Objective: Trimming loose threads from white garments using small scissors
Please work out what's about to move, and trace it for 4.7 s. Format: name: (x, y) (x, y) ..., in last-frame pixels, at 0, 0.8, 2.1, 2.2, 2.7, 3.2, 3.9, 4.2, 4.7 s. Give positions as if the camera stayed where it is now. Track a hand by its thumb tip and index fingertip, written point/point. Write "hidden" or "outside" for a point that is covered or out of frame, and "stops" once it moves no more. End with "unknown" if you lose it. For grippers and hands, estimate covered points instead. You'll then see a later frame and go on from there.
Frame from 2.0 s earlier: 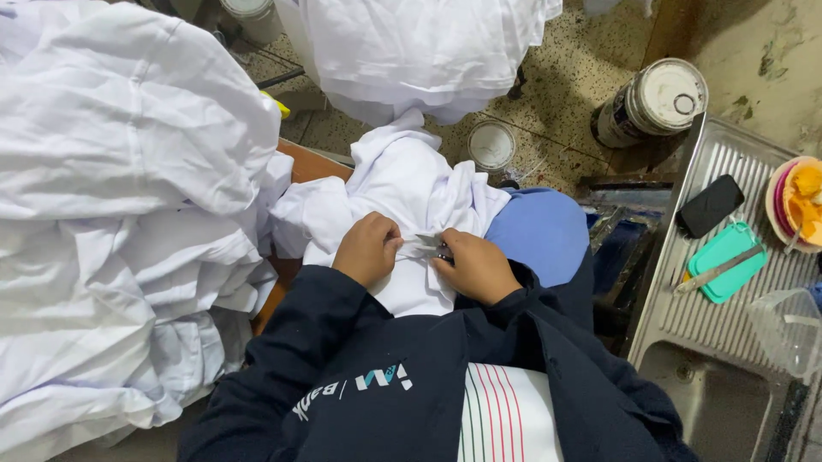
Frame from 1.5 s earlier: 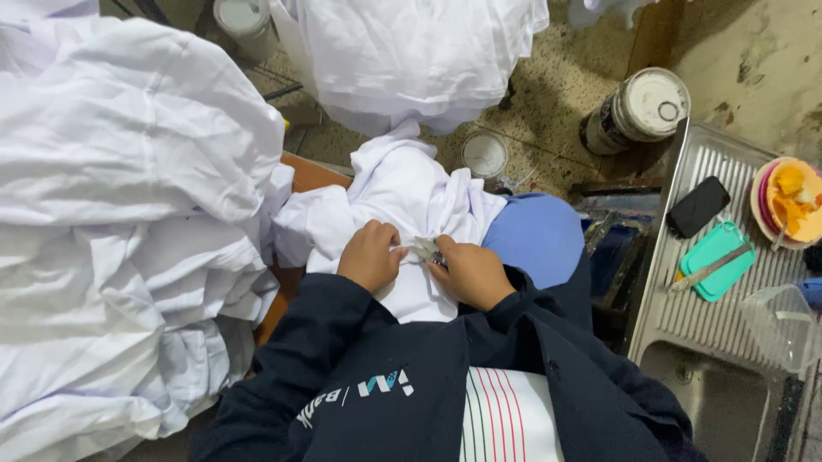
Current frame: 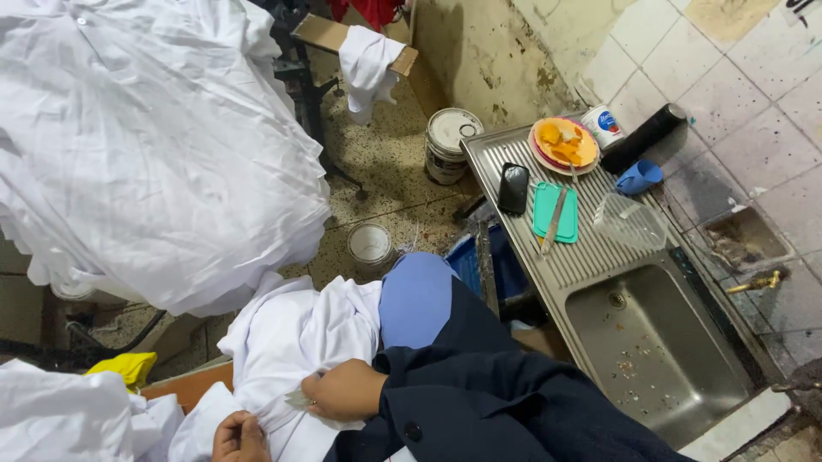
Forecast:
small thread snips: (302, 400) (271, 419) (275, 411) (275, 412) (276, 410) (287, 397) (325, 348) (321, 356) (317, 362)
left hand: (250, 417)/(250, 417) (252, 430)/(256, 431) (257, 424)/(258, 423) (258, 423)/(260, 424) (258, 422)/(259, 422) (253, 417)/(256, 420) (309, 377)/(293, 372) (293, 376)/(297, 372) (274, 370)/(283, 377)
right hand: (313, 411)/(320, 385) (285, 423)/(297, 410) (284, 422)/(295, 400) (283, 423)/(296, 398) (285, 422)/(295, 398) (293, 413)/(297, 391) (317, 356)/(316, 357) (316, 367)/(319, 362) (318, 372)/(320, 354)

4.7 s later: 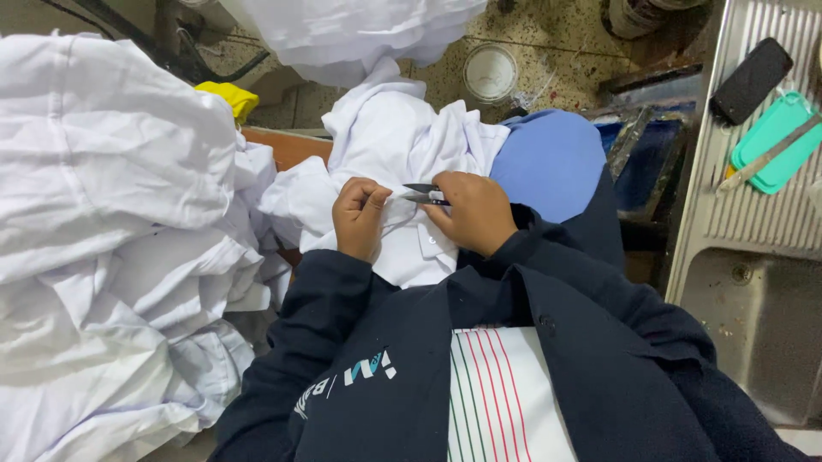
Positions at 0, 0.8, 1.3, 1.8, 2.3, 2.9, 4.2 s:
white collared shirt: (401, 173) (396, 174) (372, 181) (374, 187) stops
small thread snips: (428, 194) (407, 203) (415, 215) (412, 208) (419, 208) (414, 203) (389, 225)
left hand: (384, 182)/(389, 193) (344, 181)/(353, 202) (362, 222)/(350, 195) (316, 192)/(326, 205) (362, 218)/(356, 217) (321, 198)/(320, 208) (336, 218)/(339, 224)
right hand: (426, 206)/(434, 186) (417, 209)/(428, 203) (418, 218)/(392, 201) (412, 219)/(407, 201) (416, 216)/(412, 203) (418, 215)/(416, 194) (396, 238)/(395, 217)

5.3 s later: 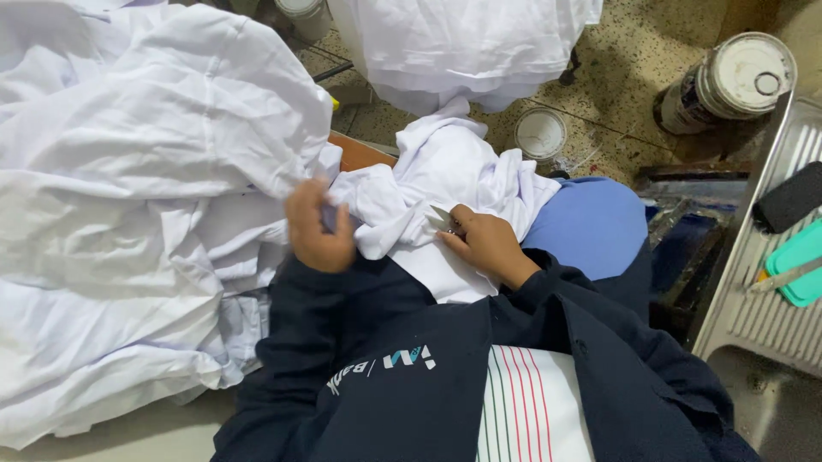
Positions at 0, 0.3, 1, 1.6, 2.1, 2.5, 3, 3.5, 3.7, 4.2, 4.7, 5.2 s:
white collared shirt: (439, 199) (442, 199) (443, 196) (444, 197) (445, 198) (444, 201) (457, 200) (475, 205) (478, 203) (492, 210) (480, 208) (470, 202)
small thread snips: (447, 222) (451, 222) (449, 223) (427, 224) (437, 223) (479, 192) (517, 185) (516, 252) (514, 249) (556, 224) stops
left hand: (344, 199)/(322, 181) (421, 228)/(416, 214) (411, 214)/(412, 219) (404, 209)/(406, 215) (365, 190)/(363, 190) (436, 252)/(438, 235) (388, 187)/(336, 144) (476, 259)/(488, 239) (494, 241)/(502, 214) (508, 219)/(516, 193) (471, 191)/(472, 197) (493, 236)/(479, 217)
right hand: (442, 236)/(455, 221) (444, 236)/(457, 221) (445, 237)/(456, 224) (427, 234)/(442, 230) (438, 229)/(447, 229) (476, 201)/(471, 205) (502, 184)/(500, 193) (487, 277)/(510, 248) (500, 258)/(507, 246) (531, 251)/(533, 235) (531, 228)/(535, 222) (532, 223)/(538, 224)

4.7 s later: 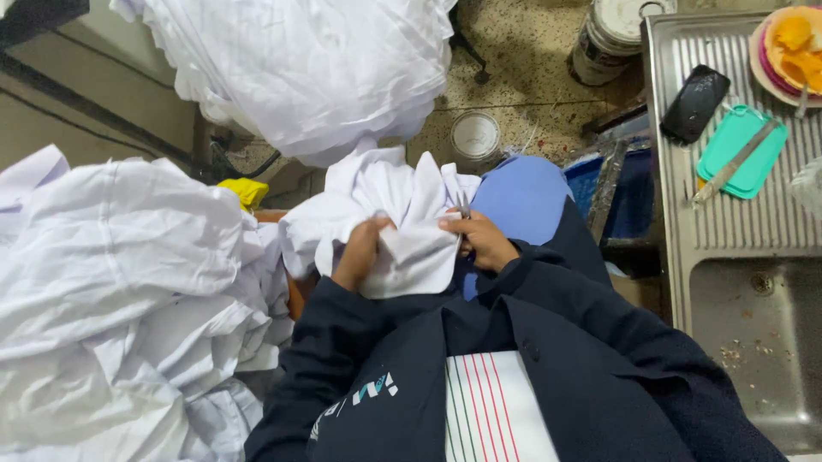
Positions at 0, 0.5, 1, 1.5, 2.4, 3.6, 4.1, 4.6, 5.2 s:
white collared shirt: (392, 225) (378, 224) (364, 222) (365, 222) (368, 222) (374, 215) (373, 220) (372, 222) (354, 218)
small thread snips: (464, 212) (463, 211) (413, 234) (397, 237) (392, 238) (409, 245) (418, 251) (417, 251) (344, 245)
left hand: (380, 214)/(384, 218) (409, 245)/(393, 233) (380, 240)/(387, 250) (380, 246)/(382, 257) (377, 238)/(374, 239) (387, 219)/(387, 216) (362, 235)/(366, 241) (323, 232)/(333, 239) (307, 268)/(324, 278)
right hand: (440, 224)/(445, 218) (437, 220)/(446, 218) (417, 246)/(421, 228) (400, 249)/(413, 242) (397, 253)/(406, 239) (409, 260)/(413, 241) (415, 266)/(414, 245) (416, 265)/(413, 245) (360, 260)/(357, 241)

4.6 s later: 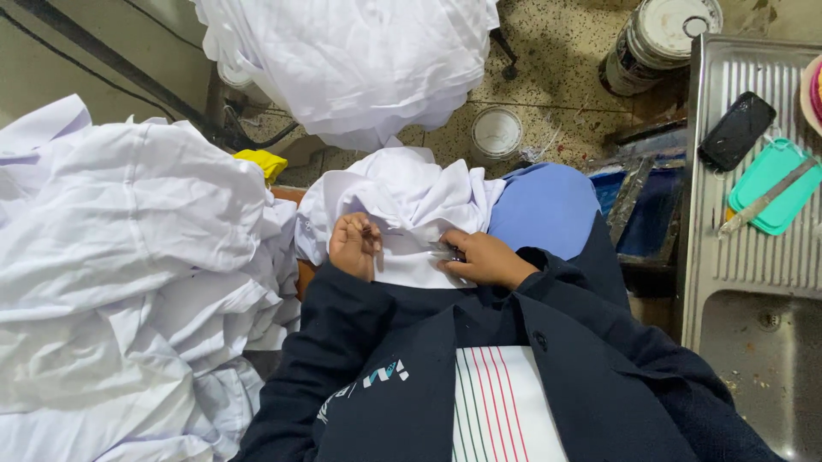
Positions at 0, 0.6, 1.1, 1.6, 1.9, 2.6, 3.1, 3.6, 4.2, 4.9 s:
small thread snips: (444, 252) (374, 238) (502, 205) (478, 208) (487, 217) (486, 220) (478, 217) (439, 226) (478, 224) (500, 210)
left hand: (348, 220)/(357, 228) (337, 259)/(351, 270) (286, 155)/(298, 182) (436, 236)/(437, 218) (426, 224)/(428, 222) (432, 221)/(426, 219) (422, 216)/(415, 220) (427, 220)/(421, 226) (307, 223)/(253, 213) (414, 258)/(399, 234)
right hand: (442, 266)/(440, 244) (388, 256)/(387, 235) (480, 215)/(486, 201) (464, 220)/(467, 225) (470, 227)/(475, 229) (470, 227)/(468, 227) (472, 230)/(480, 208) (454, 238)/(456, 227) (470, 236)/(479, 221) (480, 216)/(481, 219)

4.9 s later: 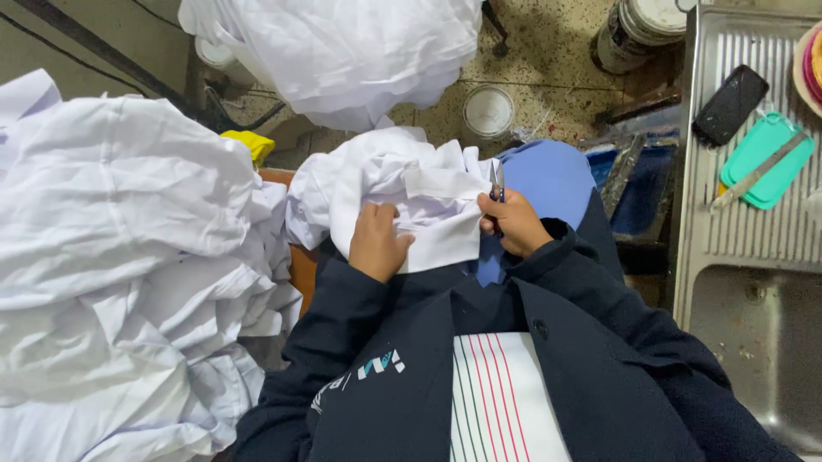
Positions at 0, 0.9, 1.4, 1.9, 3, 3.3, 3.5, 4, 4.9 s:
small thread snips: (497, 189) (482, 203) (487, 196) (483, 199) (489, 194) (491, 190) (491, 190) (502, 187) (529, 191)
left hand: (410, 239)/(395, 215) (382, 206)/(385, 209) (427, 233)/(422, 230) (329, 166)/(326, 175) (416, 213)/(407, 215) (407, 196)/(405, 206) (428, 232)/(417, 205) (423, 213)/(420, 209) (431, 210)/(425, 200)
right hand: (477, 195)/(478, 198) (464, 217)/(465, 216) (469, 208)/(472, 209) (468, 209)/(475, 221) (471, 202)/(478, 215) (475, 198)/(481, 211) (475, 196)/(483, 209) (480, 185)/(483, 201) (513, 190)/(513, 202)

